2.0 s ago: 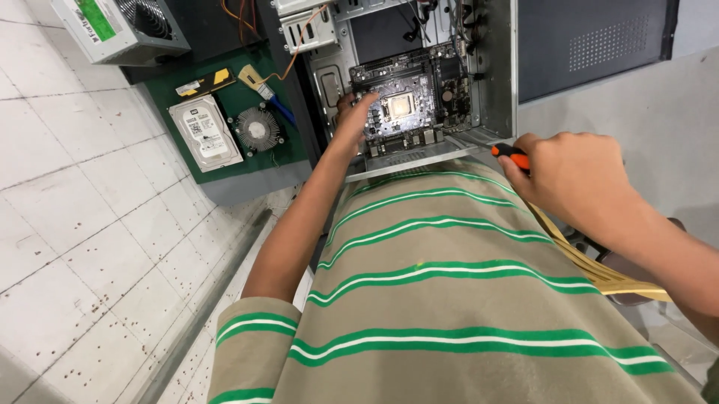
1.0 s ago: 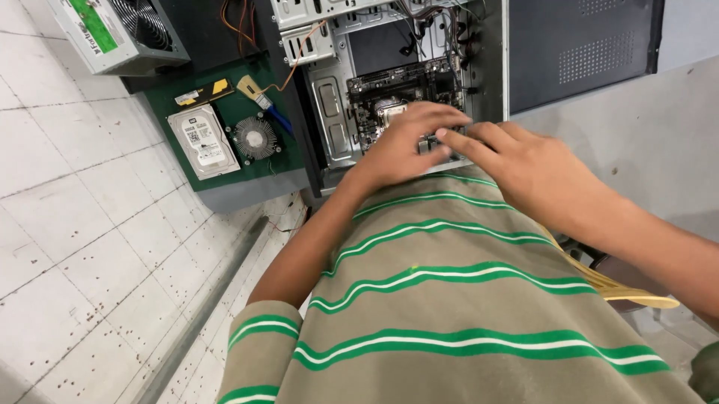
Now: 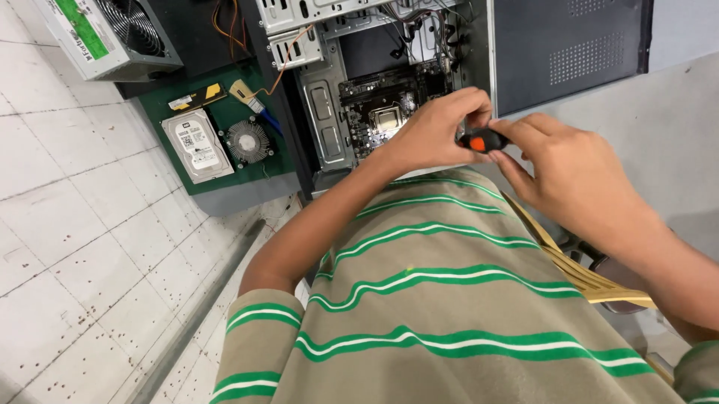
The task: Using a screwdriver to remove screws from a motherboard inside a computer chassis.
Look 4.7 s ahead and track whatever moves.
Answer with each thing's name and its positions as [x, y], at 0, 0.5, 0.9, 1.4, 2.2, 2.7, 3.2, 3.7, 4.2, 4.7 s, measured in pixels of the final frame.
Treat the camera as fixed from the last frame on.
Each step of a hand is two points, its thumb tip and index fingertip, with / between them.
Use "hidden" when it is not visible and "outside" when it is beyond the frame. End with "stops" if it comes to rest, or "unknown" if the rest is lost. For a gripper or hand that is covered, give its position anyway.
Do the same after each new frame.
black and orange screwdriver: [477, 140] [480, 139] [487, 145] [488, 145] [483, 139] [484, 132] [483, 134] [497, 158] [497, 143] [512, 142]
left hand: [492, 154]/[477, 129] [494, 153]/[485, 131] [490, 162]/[479, 140] [485, 162]/[482, 143] [476, 153]/[495, 137] [480, 147]/[504, 128] [469, 148]/[502, 133] [468, 156]/[499, 157] [459, 146]/[472, 145] [477, 143]/[487, 143]
right hand: [499, 159]/[492, 125] [502, 156]/[493, 138] [493, 158]/[514, 129] [488, 170]/[503, 133] [529, 154]/[500, 145] [517, 157]/[511, 153] [522, 161]/[508, 151] [497, 163]/[510, 158] [529, 157]/[508, 147] [529, 152]/[524, 136]

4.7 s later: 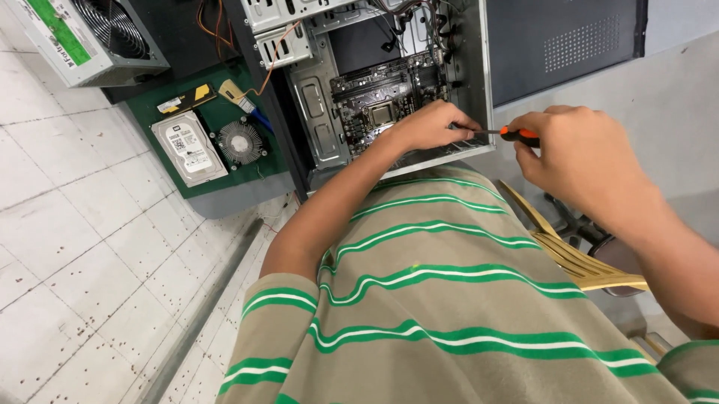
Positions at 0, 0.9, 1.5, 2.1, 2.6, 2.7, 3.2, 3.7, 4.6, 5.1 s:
black and orange screwdriver: [507, 134] [505, 134] [497, 145] [501, 138] [492, 137] [492, 132] [499, 126] [495, 132] [502, 129] [496, 132]
left hand: [472, 135]/[482, 135] [468, 135]/[479, 135] [458, 132]/[479, 124] [498, 150]/[488, 136] [497, 150]/[484, 133] [506, 148]/[492, 120] [512, 148]/[528, 105] [497, 148]/[531, 114] [499, 145]/[524, 113] [491, 142]/[525, 112]
right hand: [524, 144]/[519, 127] [521, 143]/[518, 130] [501, 151]/[528, 155] [501, 141]/[533, 106] [488, 158]/[514, 120] [503, 152]/[510, 122] [522, 140]/[511, 122] [549, 154]/[506, 134] [533, 151]/[516, 134] [529, 155]/[504, 136]

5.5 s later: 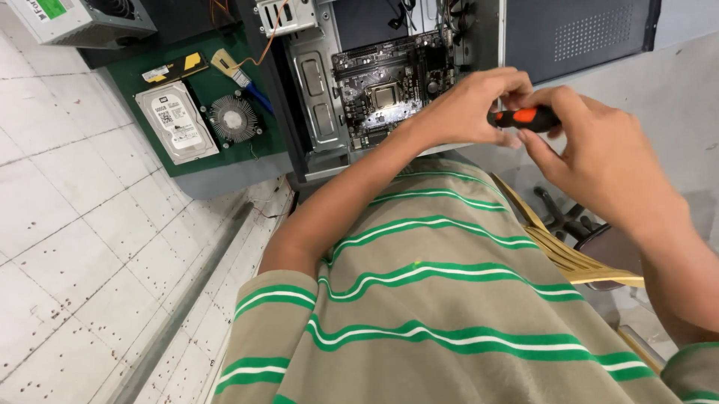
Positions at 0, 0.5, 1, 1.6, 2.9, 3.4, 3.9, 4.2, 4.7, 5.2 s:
black and orange screwdriver: [510, 118] [506, 113] [506, 118] [598, 112] [595, 116] [576, 103] [502, 47] [503, 43] [503, 39] [507, 36]
left hand: [518, 142]/[515, 109] [508, 141]/[531, 100] [507, 133]/[510, 106] [442, 113]/[444, 120] [449, 109]/[448, 115] [442, 115]/[441, 120] stops
right hand: [528, 138]/[534, 109] [531, 135]/[534, 106] [523, 138]/[519, 119] [654, 117]/[645, 103] [647, 123]/[639, 111] [622, 111]/[617, 99] [523, 45]/[521, 40] [526, 39]/[521, 36] [524, 34]/[522, 32] [531, 25]/[527, 26]

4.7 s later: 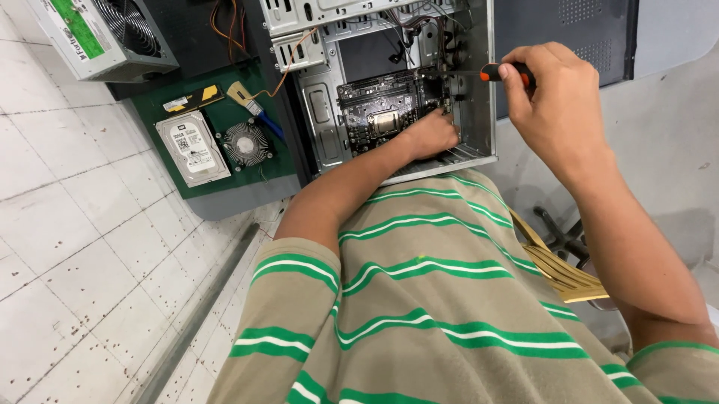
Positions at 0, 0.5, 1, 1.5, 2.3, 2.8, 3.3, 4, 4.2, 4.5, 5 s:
black and orange screwdriver: [489, 73] [492, 70] [483, 83] [458, 71] [480, 63] [481, 64] [485, 64] [487, 68] [485, 69] [487, 67] [489, 73]
left hand: [443, 139]/[440, 145] [440, 137]/[442, 143] [441, 136]/[440, 143] [436, 132]/[438, 141] [444, 137]/[442, 143] [442, 132]/[443, 140] [443, 133]/[442, 141] [440, 133]/[440, 141] [443, 137]/[442, 143] [422, 101]/[418, 102] [420, 79]/[425, 69]
right hand: [508, 69]/[506, 67] [513, 61]/[509, 61] [495, 68]/[514, 89] [463, 51]/[502, 52] [499, 46]/[535, 69] [503, 47]/[532, 74] [503, 47]/[539, 78] [507, 52]/[543, 80] [504, 52]/[538, 80] [505, 53]/[544, 81] [507, 60]/[528, 84]

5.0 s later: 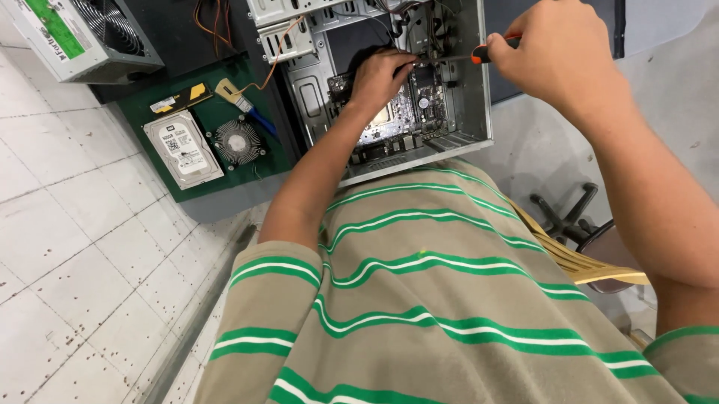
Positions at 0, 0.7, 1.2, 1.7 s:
black and orange screwdriver: [480, 55] [472, 53] [448, 46] [443, 20]
left hand: [410, 68]/[414, 57] [410, 69]/[404, 49] [424, 79]/[419, 44] [451, 44]/[427, 53]
right hand: [496, 40]/[519, 64] [488, 34]/[513, 65] [488, 49]/[478, 46] [447, 36]/[461, 17]

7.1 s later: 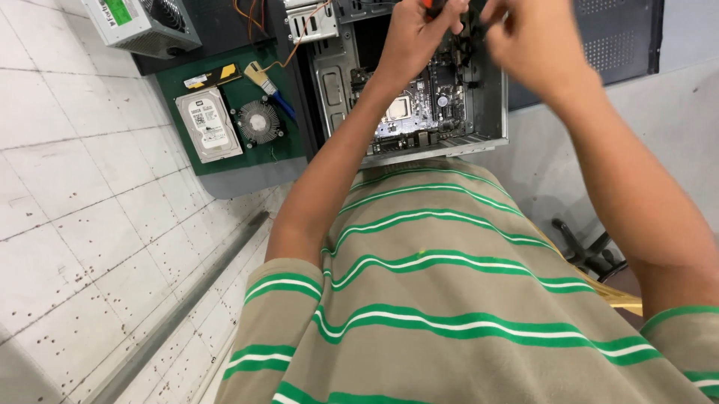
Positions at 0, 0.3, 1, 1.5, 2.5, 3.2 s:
black and orange screwdriver: [431, 6] [363, 14] [341, 79] [336, 80] [322, 84] [327, 81]
left hand: [458, 6]/[463, 25] [397, 11]/[410, 28] [366, 64]/[378, 73] [362, 67]/[375, 78] [343, 73]/[357, 76] [349, 69]/[363, 74]
right hand: [504, 25]/[488, 19] [464, 52]/[447, 48] [444, 61]/[436, 65] [439, 61]/[430, 63] [432, 54]/[449, 56] [434, 57]/[448, 53]

